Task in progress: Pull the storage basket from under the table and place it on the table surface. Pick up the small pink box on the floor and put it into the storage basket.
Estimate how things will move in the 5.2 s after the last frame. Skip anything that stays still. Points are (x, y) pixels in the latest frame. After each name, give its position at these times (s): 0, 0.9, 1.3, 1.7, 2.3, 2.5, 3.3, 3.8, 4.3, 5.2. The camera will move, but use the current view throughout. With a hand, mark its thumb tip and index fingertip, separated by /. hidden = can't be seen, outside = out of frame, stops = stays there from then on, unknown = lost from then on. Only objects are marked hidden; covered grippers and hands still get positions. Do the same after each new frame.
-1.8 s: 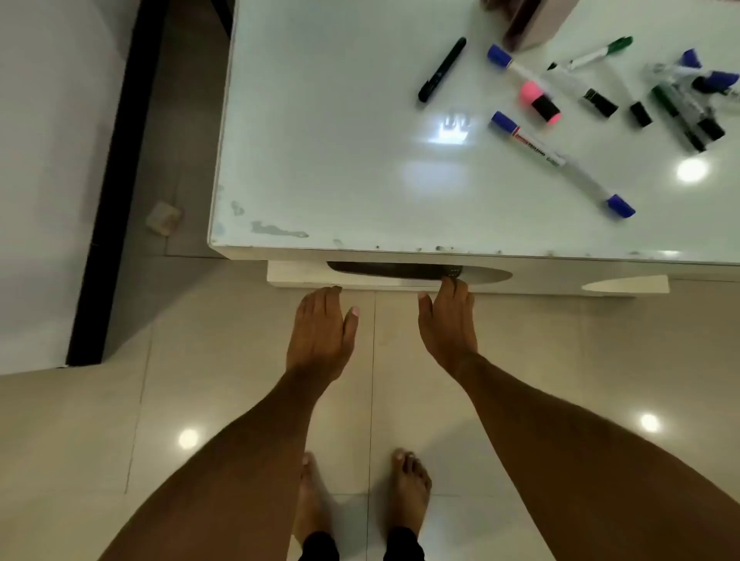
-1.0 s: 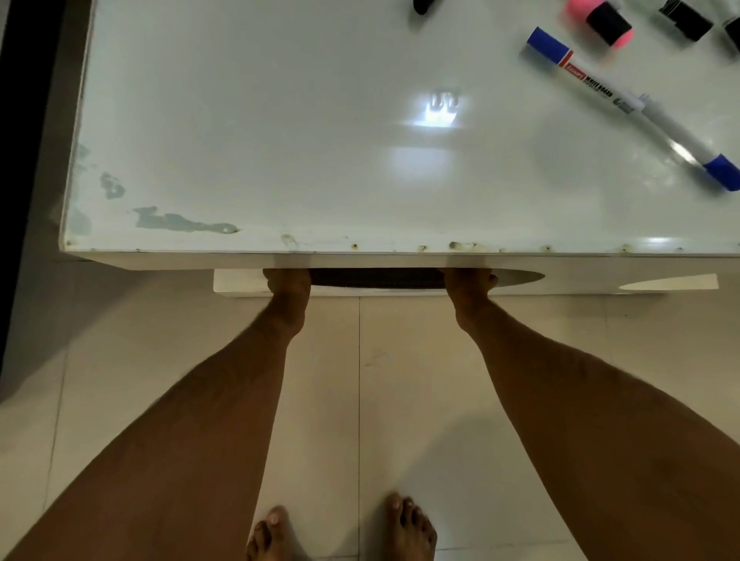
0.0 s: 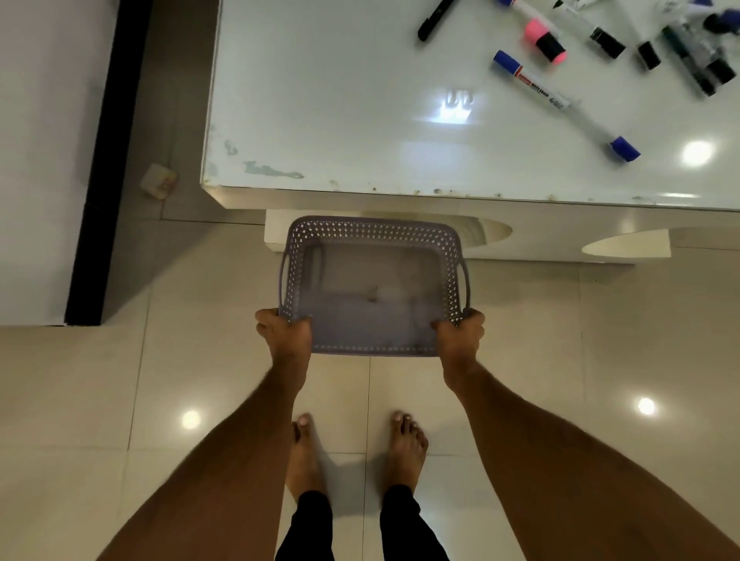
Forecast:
gray perforated storage basket: (373, 286) (358, 192) (345, 121) (346, 96) (362, 102) stops
small pink box: (158, 182) (158, 182) (158, 182) (158, 182) (158, 182) (158, 182) (158, 182) (158, 182) (154, 173) outside
left hand: (308, 322)/(284, 315) (269, 259)/(226, 244) (254, 174)/(223, 164) (257, 150)/(229, 134) (159, 89)/(139, 90) (60, 79)/(57, 90) (46, 125)/(58, 143) (119, 166)/(131, 182) (124, 156)/(143, 170) outside
right hand: (432, 325)/(459, 315) (449, 250)/(486, 226) (426, 157)/(474, 149) (417, 134)/(471, 125) (280, 89)/(318, 12) (155, 74)/outside (90, 122)/(120, 91) (144, 167)/(167, 157) (140, 161)/(162, 156) outside

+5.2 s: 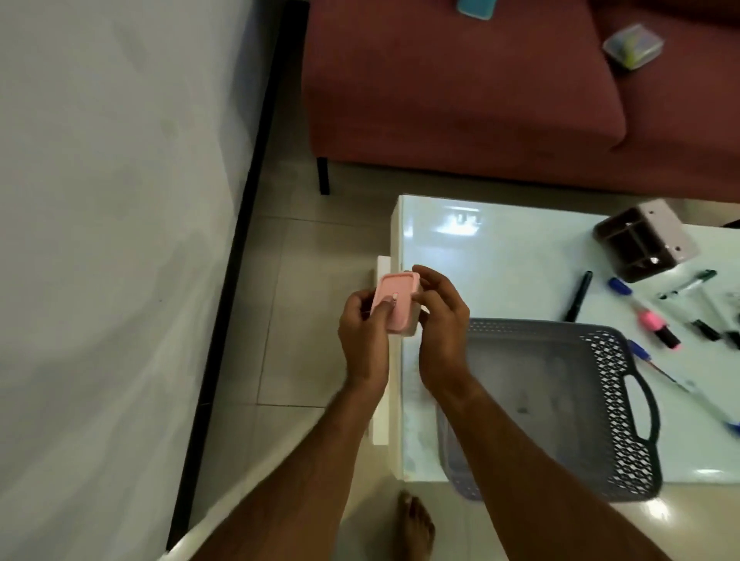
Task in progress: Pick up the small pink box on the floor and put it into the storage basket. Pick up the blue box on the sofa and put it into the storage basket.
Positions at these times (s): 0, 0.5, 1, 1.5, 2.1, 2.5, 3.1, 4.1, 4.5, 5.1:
small pink box: (397, 302) (494, 353) (482, 355) (484, 363) stops
blue box with white lid: (476, 6) (476, 6) (476, 6) (476, 6) (476, 6) (476, 6) (476, 6) (493, 8) (543, 75) (642, 215)
left hand: (388, 301)/(384, 292) (500, 361)/(486, 340) (506, 354)/(479, 342) (502, 324)/(465, 301) (363, 165)/(340, 118) (390, 77)/(371, 42) outside outside (550, 19)/(550, 23) (670, 155)/(651, 162)
right hand: (419, 294)/(411, 275) (508, 350)/(501, 338) (489, 354)/(482, 344) (518, 324)/(527, 314) (414, 173)/(436, 153) (434, 92)/(453, 77) (471, 3)/outside outside (583, 39)/(567, 46) outside/(705, 200)

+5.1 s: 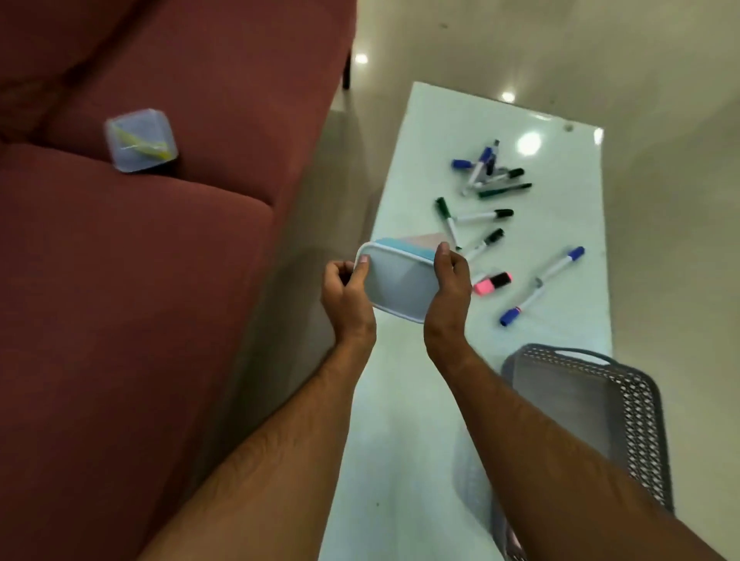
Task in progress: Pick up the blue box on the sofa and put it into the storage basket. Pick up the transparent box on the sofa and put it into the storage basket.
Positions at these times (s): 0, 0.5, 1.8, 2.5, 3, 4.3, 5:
blue box with white lid: (400, 279) (555, 367) (536, 439) (532, 445) stops
left hand: (364, 257)/(361, 272) (526, 343)/(522, 349) (531, 438)/(518, 408) (534, 452)/(518, 412) (533, 456)/(516, 412) (516, 400)/(504, 354) (187, 145)/(150, 111)
right hand: (446, 246)/(430, 255) (594, 340)/(585, 344) (526, 406)/(528, 394) (576, 423)/(563, 427) (582, 441)/(561, 451) (567, 395)/(575, 384) (240, 156)/(261, 123)

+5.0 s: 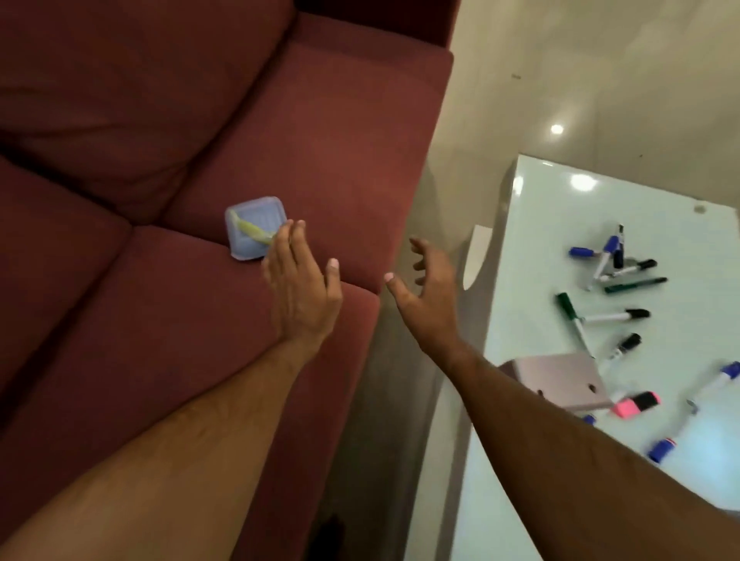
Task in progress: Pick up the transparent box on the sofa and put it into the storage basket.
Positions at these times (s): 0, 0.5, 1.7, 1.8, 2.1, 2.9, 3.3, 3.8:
transparent box with gray-blue lid: (257, 228) (260, 228) (528, 318) (583, 353) outside outside outside outside
left hand: (330, 261)/(296, 227) (239, 230)/(216, 228) (493, 331)/(506, 304) (550, 363)/(570, 339) (731, 478)/outside outside outside outside
right hand: (384, 276)/(407, 239) (259, 242)/(281, 221) (600, 305)/(568, 312) (650, 341)/(634, 349) outside outside outside outside

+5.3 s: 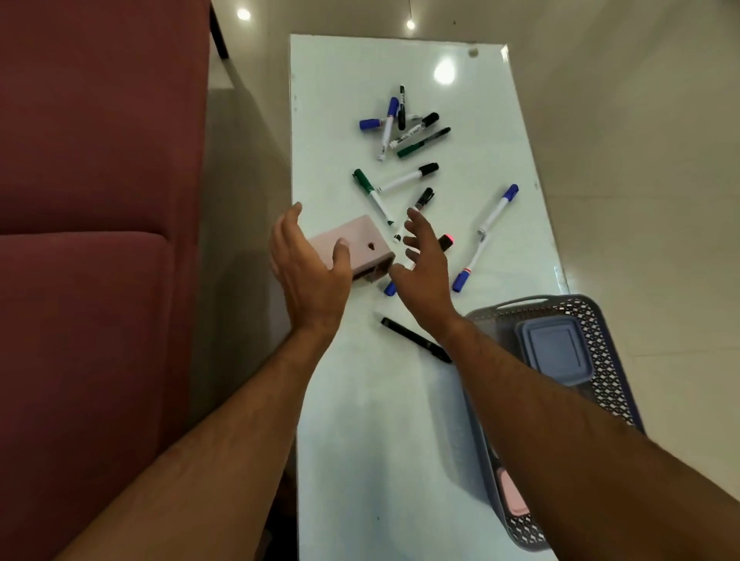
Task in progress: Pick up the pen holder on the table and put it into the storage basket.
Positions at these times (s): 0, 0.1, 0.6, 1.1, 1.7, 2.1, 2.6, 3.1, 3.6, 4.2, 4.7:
dusty pink pen holder: (350, 251) (350, 251) (345, 252) (373, 241) (526, 291) (615, 342) (646, 425) (615, 452) (596, 443) (594, 449) (600, 448)
left hand: (344, 239)/(299, 209) (337, 247)/(279, 224) (329, 296)/(307, 254) (353, 258)/(331, 232) (512, 293)/(459, 255) (639, 388)/(578, 363) (687, 482)/(614, 449) (640, 502)/(584, 467) (611, 484)/(575, 466) (594, 490)/(567, 482) (590, 492)/(565, 489)
right hand: (395, 273)/(408, 219) (387, 280)/(392, 226) (391, 282)/(381, 231) (427, 259)/(417, 217) (572, 270)/(557, 259) (622, 294)/(615, 286) (623, 377)/(619, 361) (601, 407)/(592, 393) (590, 402)/(577, 390) (598, 409)/(578, 397) (599, 412)/(578, 399)

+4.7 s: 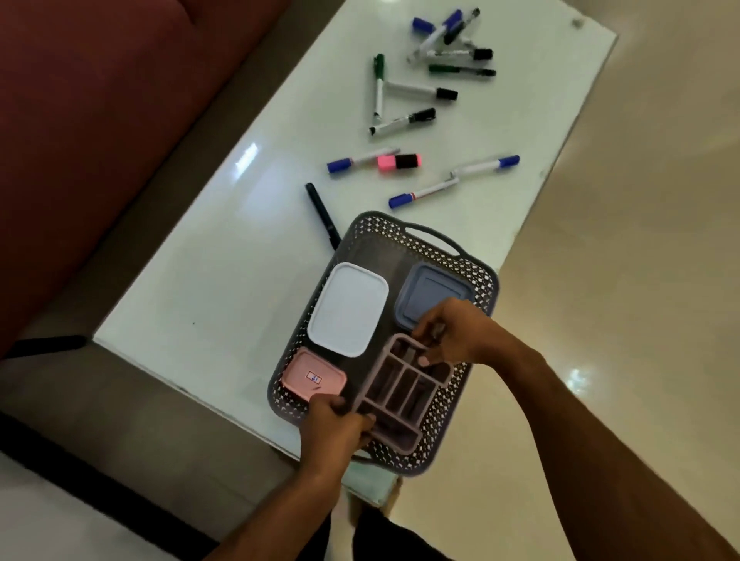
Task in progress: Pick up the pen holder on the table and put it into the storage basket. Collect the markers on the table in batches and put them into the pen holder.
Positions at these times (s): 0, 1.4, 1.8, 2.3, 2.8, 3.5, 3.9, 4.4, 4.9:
black marker: (323, 214) (315, 183) (339, 154) (337, 141) (276, 164) (331, 442) (364, 464) (388, 445) (386, 440)
white marker with blue cap: (362, 160) (362, 160) (373, 156) (357, 120) (272, 148) (328, 421) (357, 445) (375, 440) (372, 436)
white marker with blue cap: (423, 192) (411, 199) (471, 158) (482, 157) (395, 137) (403, 328) (429, 348) (416, 347) (422, 359)
white marker with blue cap: (486, 167) (486, 167) (503, 163) (465, 149) (383, 130) (388, 318) (419, 338) (409, 340) (412, 354)
left hand: (367, 421)/(349, 404) (322, 194)/(301, 187) (362, 156)/(362, 139) (353, 129)/(353, 125) (278, 146)/(270, 131) (326, 415)/(318, 404) (366, 436)/(344, 440) (379, 422)/(353, 423) (377, 413)/(344, 423)
right hand: (423, 364)/(415, 344) (420, 202)/(400, 192) (450, 171)/(443, 158) (462, 153)/(464, 152) (371, 109)/(372, 116) (365, 299)/(377, 317) (399, 326)/(404, 337) (389, 345)/(388, 337) (390, 338)/(383, 330)

